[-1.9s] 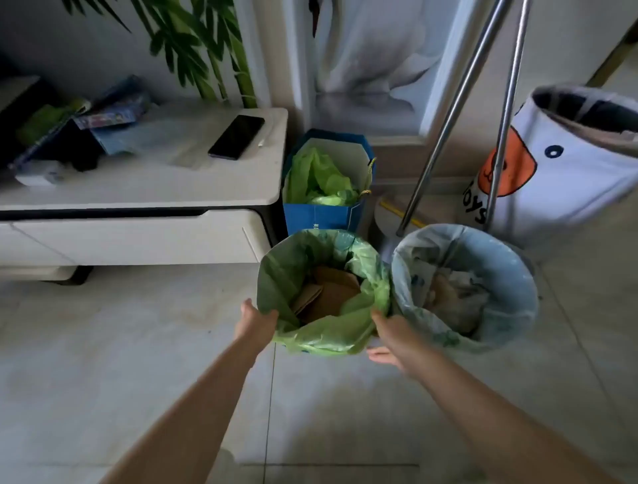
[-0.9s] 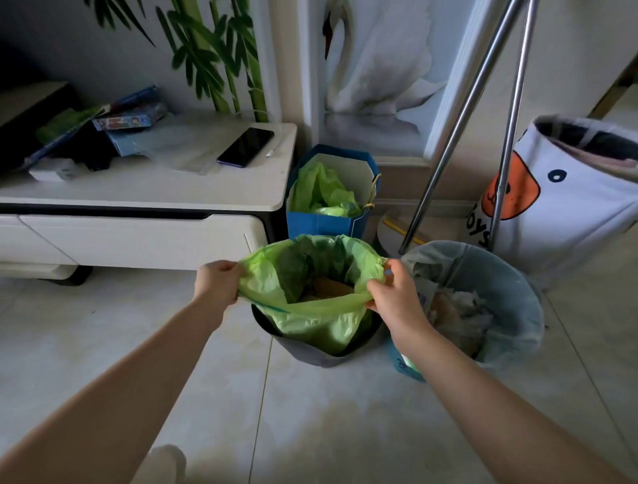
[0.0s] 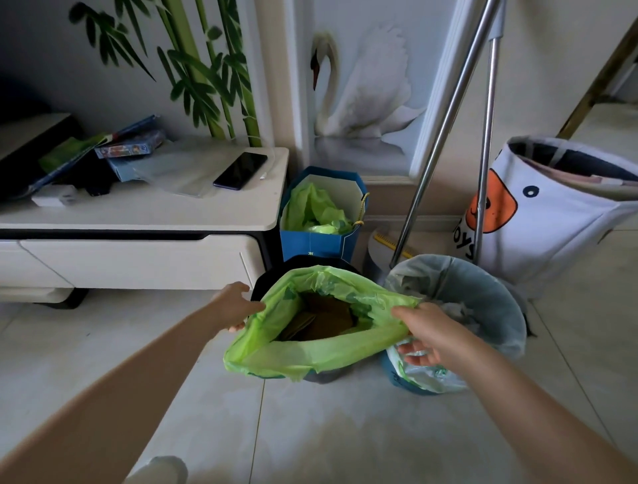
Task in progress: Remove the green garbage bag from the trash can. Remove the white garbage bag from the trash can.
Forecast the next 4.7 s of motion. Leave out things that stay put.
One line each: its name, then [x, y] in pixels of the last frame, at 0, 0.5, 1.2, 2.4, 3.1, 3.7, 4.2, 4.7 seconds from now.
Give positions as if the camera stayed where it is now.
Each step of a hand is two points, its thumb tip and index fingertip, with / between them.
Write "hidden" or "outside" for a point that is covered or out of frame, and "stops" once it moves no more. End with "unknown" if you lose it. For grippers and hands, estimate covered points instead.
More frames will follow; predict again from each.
green garbage bag: [317, 322] [321, 310] [315, 244] [319, 476] [284, 406] [291, 407] [330, 410] [330, 410]
left hand: [265, 305]/[251, 291] [253, 287]/[256, 287] [192, 177]/[210, 178] [117, 427]/[121, 430] [138, 359]/[150, 363] [172, 350]/[173, 348] [284, 336]/[287, 316] [388, 333]/[386, 346]
right hand: [391, 314]/[393, 321] [385, 290]/[391, 292] [429, 151]/[428, 140] [555, 445]/[565, 460] [420, 375]/[431, 387] [427, 361]/[426, 359] [492, 348]/[486, 348] [509, 360]/[511, 360]

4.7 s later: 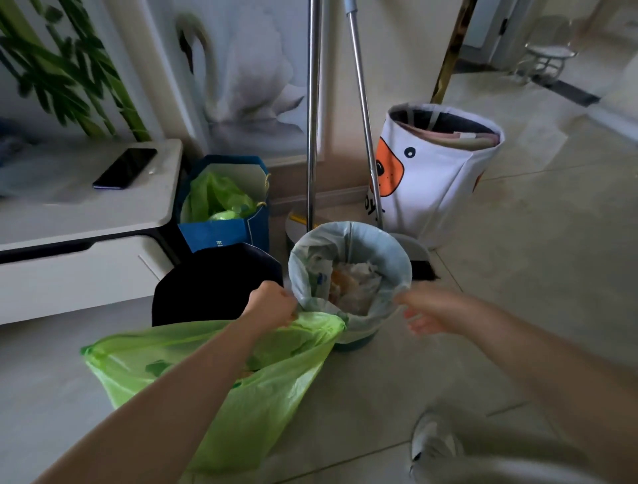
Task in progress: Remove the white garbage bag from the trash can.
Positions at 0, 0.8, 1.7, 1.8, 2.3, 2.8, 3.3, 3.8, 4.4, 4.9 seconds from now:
white garbage bag with green print: [349, 279] [348, 266] [349, 256] [349, 253] [356, 263] [361, 256] [347, 240] [359, 177] [522, 415] outside
left hand: [288, 300]/[288, 313] [307, 287]/[300, 288] [291, 238]/[294, 236] [283, 228]/[291, 223] [268, 272]/[258, 255] [314, 244]/[295, 252] [263, 160]/[265, 171] outside/[240, 16] outside [142, 439]/[149, 456]
right hand: [393, 299]/[398, 299] [402, 292]/[400, 287] [407, 235]/[406, 223] [406, 231]/[404, 220] [424, 278]/[429, 283] [416, 272]/[416, 264] [419, 217]/[406, 208] [473, 68]/[458, 51] outside [529, 385]/[501, 370]

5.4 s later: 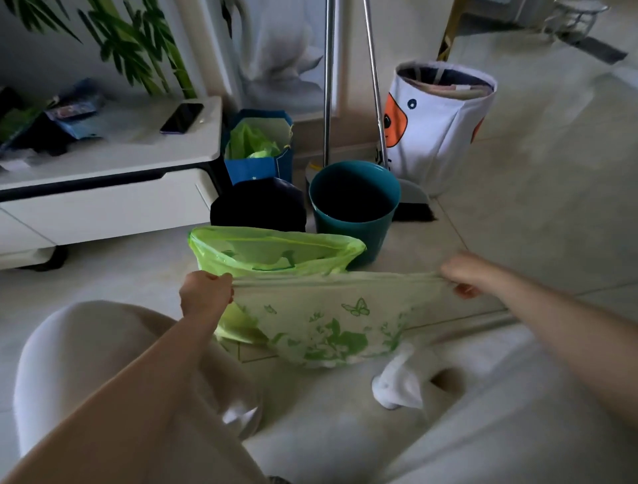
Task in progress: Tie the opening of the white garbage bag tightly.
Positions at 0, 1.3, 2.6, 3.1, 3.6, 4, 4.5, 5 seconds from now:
white garbage bag with green print: [331, 315] [345, 315] [353, 307] [371, 317] [379, 309] [386, 307] [364, 314] [363, 313]
left hand: [224, 280]/[230, 288] [349, 293]/[349, 295] [360, 218]/[362, 214] [404, 276]/[380, 246] [399, 257]/[394, 269] [404, 269]/[404, 285] [362, 267]/[354, 258] [352, 273]/[345, 266]
right hand: [447, 270]/[446, 280] [334, 260]/[332, 262] [358, 239]/[359, 230] [358, 219]/[358, 223] [400, 168]/[394, 164] [422, 158]/[417, 155] [381, 188]/[371, 185] [377, 190]/[370, 182]

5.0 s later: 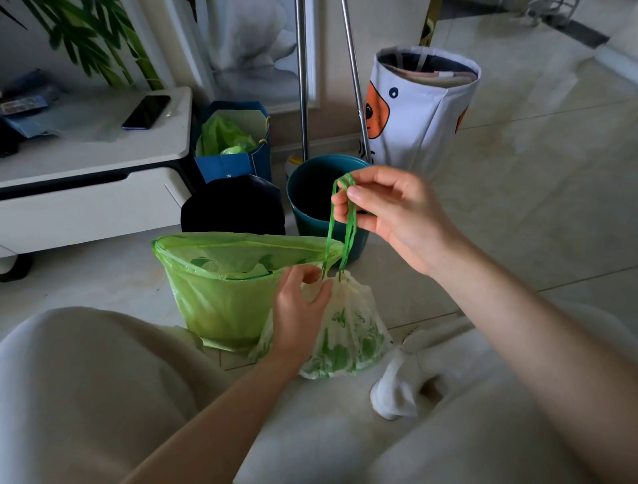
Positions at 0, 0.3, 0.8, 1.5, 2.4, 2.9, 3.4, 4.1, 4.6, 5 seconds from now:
white garbage bag with green print: [339, 329] [341, 329] [327, 331] [318, 336] [321, 343] [319, 342] [317, 340] [311, 343] [304, 352] [306, 353]
left hand: [329, 282]/[321, 275] [345, 277]/[337, 276] [303, 271]/[315, 277] [314, 293]/[328, 293] [325, 290]/[339, 302] [319, 289]/[331, 298] [312, 278]/[332, 289] [322, 301]/[331, 305] [310, 307]/[313, 301] [298, 304]/[292, 297]
right hand: [349, 195]/[340, 186] [339, 200]/[329, 194] [361, 185]/[359, 184] [304, 223]/[295, 224] [313, 268]/[333, 284] [324, 287]/[336, 302] [355, 259]/[361, 275] [330, 304]/[314, 292] [311, 302]/[301, 303] [303, 304]/[303, 306]

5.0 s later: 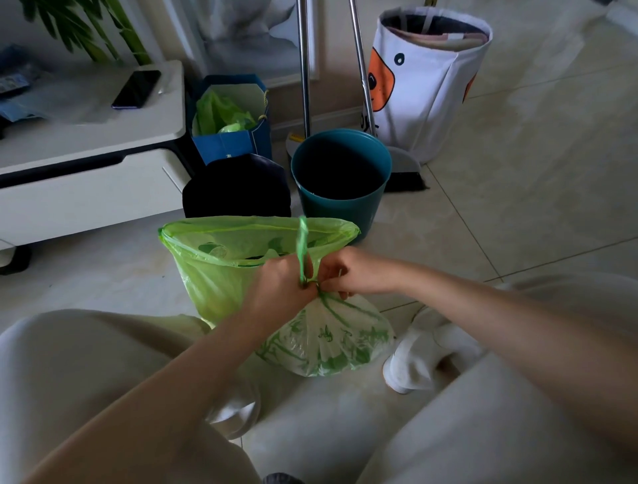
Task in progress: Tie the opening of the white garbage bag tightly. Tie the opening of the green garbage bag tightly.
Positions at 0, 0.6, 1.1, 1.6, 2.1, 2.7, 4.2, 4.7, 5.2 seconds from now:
green garbage bag: [234, 261] [234, 261] [234, 261] [234, 261] [234, 261] [234, 261] [234, 261] [250, 265] [248, 267]
white garbage bag with green print: [326, 334] [329, 331] [330, 331] [329, 336] [327, 336] [332, 335] [368, 260] [355, 281] [355, 281]
left hand: [315, 285]/[309, 278] [316, 276]/[308, 279] [319, 283]/[311, 284] [320, 292]/[320, 293] [304, 295]/[304, 299] [351, 285]/[337, 273] [349, 238]/[339, 219] [256, 267]/[260, 254] [238, 283]/[241, 283]
right hand: [319, 286]/[320, 287] [320, 277]/[317, 278] [342, 257]/[354, 252] [336, 231]/[333, 245] [351, 230]/[342, 242] [315, 239]/[311, 241] [409, 182]/[404, 181] [317, 202]/[320, 212] [257, 229]/[260, 216]

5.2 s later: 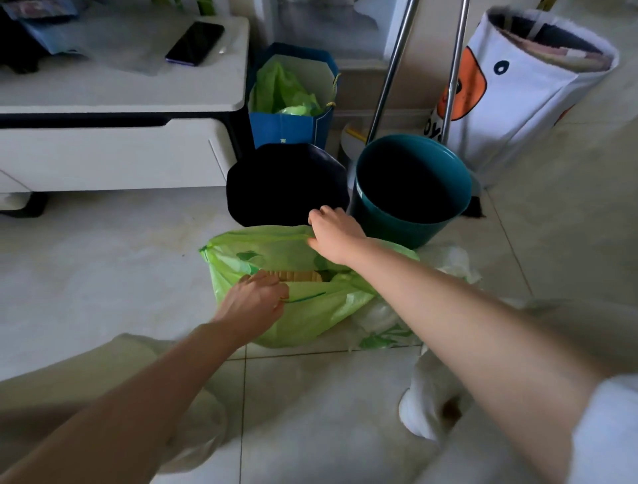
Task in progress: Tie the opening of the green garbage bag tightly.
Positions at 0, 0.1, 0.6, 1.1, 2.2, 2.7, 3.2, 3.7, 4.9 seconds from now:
green garbage bag: [297, 286] [295, 287] [289, 294] [307, 350] [317, 394] [333, 376] [353, 380] [351, 392] [339, 388]
left hand: [280, 299]/[281, 299] [277, 298]/[281, 299] [294, 307]/[289, 306] [245, 306]/[251, 305] [271, 227]/[281, 236] [312, 229]/[314, 229] [372, 291]/[353, 270] [335, 293]/[311, 310] [311, 277]/[310, 267]
right hand: [308, 238]/[314, 222] [304, 244]/[312, 228] [306, 246]/[300, 236] [339, 304]/[338, 289] [333, 210]/[331, 218] [326, 236]/[323, 236] [310, 242]/[313, 248] [333, 235]/[340, 244] [346, 151]/[348, 166]

